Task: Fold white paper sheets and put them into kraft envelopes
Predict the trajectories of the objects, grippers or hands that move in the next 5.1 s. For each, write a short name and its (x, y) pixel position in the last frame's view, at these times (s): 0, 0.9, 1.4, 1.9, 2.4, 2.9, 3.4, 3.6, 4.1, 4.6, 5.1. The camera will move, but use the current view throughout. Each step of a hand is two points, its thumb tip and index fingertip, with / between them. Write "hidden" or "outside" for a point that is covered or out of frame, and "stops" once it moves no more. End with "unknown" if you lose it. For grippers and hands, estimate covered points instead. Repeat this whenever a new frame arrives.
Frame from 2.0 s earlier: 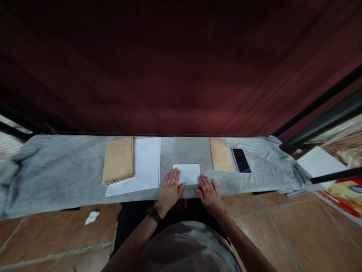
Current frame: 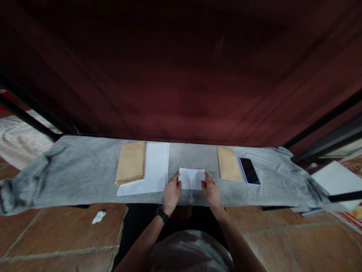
left hand: (178, 182)/(179, 175) (189, 186)/(192, 174) (188, 182)/(187, 171) (193, 186)/(194, 176) (192, 186)/(194, 176) (187, 182)/(181, 172) (196, 190)/(197, 179) (190, 190)/(189, 178) (179, 188)/(187, 183) (183, 172)/(183, 172) (180, 175)/(180, 166)
right hand: (204, 182)/(205, 174) (192, 182)/(190, 174) (196, 183)/(196, 173) (198, 184)/(200, 174) (195, 186)/(194, 176) (200, 186)/(203, 174) (201, 186)/(204, 175) (202, 185)/(204, 174) (201, 191)/(200, 179) (207, 172)/(205, 174) (203, 173)/(203, 167)

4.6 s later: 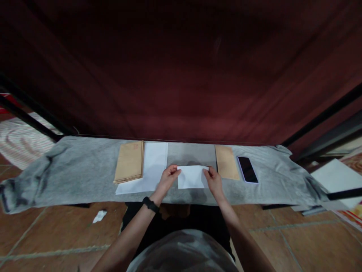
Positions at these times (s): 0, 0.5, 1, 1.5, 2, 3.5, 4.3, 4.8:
left hand: (181, 171)/(180, 171) (177, 174)/(178, 165) (178, 174)/(180, 168) (190, 182)/(189, 172) (189, 183)/(185, 172) (184, 191)/(182, 178) (184, 182)/(186, 171) (184, 179)/(182, 170)
right hand: (204, 171)/(203, 173) (201, 172)/(201, 166) (194, 179)/(193, 170) (192, 183)/(190, 173) (198, 182)/(199, 172) (194, 186)/(197, 174) (189, 181)/(188, 173) (199, 181)/(201, 172)

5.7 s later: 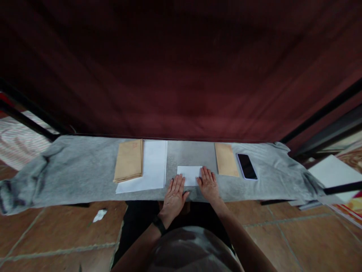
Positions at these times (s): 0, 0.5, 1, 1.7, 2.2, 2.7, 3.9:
left hand: (187, 192)/(184, 179) (187, 190)/(186, 178) (190, 179)/(188, 168) (186, 177)/(182, 166) (187, 178)/(184, 166) (182, 175)/(178, 165) (184, 180)/(183, 170)
right hand: (199, 179)/(201, 169) (196, 192)/(196, 180) (197, 192)/(197, 180) (200, 184)/(200, 176) (196, 171)/(193, 165) (197, 167)/(197, 169) (199, 174)/(201, 163)

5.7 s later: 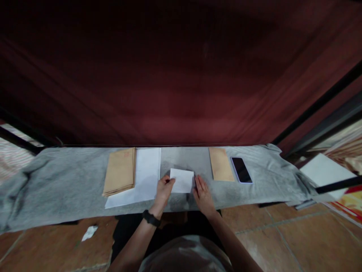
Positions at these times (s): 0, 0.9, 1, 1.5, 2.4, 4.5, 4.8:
folded white paper sheet: (182, 181) (183, 180) (180, 179) (181, 182) (179, 182) (189, 175) (189, 175)
kraft envelope: (119, 170) (119, 170) (119, 170) (119, 170) (119, 170) (158, 176) (164, 177)
left hand: (175, 179)/(173, 183) (175, 185)/(172, 174) (172, 183)/(170, 172) (172, 183)/(174, 173) (180, 191)/(180, 180) (171, 188)/(168, 187) (172, 188)/(168, 189)
right hand: (194, 191)/(194, 178) (199, 184)/(202, 178) (199, 185)/(201, 177) (195, 186)/(193, 177) (185, 188)/(183, 178) unknown

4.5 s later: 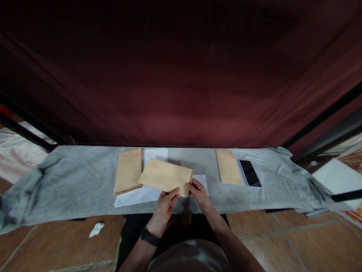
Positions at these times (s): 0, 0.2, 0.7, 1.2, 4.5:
kraft envelope: (166, 177) (172, 178) (180, 183) (179, 187) (183, 191)
left hand: (180, 189)/(176, 188) (181, 189)/(176, 190) (188, 203)/(187, 184) (187, 201)/(192, 179) (183, 201)/(194, 182)

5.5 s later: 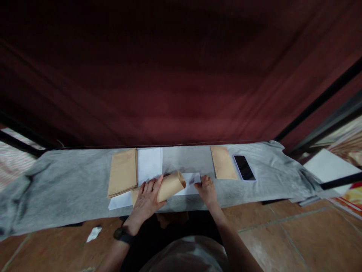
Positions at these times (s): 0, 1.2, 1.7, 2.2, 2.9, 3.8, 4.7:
folded white paper sheet: (189, 184) (202, 177) (201, 183) (198, 185) hidden hidden hidden
kraft envelope: (159, 190) (161, 191) (163, 190) (174, 189) (177, 188) (175, 185) (179, 179)
left hand: (162, 198)/(162, 176) (165, 200)/(163, 177) (168, 199)/(166, 176) (178, 202)/(177, 175) (181, 201)/(184, 177) (178, 191)/(176, 187) (181, 187)/(179, 183)
right hand: (198, 185)/(200, 181) (213, 180)/(211, 180) (212, 183)/(213, 189) (199, 185)/(198, 190) (196, 185)/(196, 192) (197, 186)/(194, 191) (198, 186)/(197, 186)

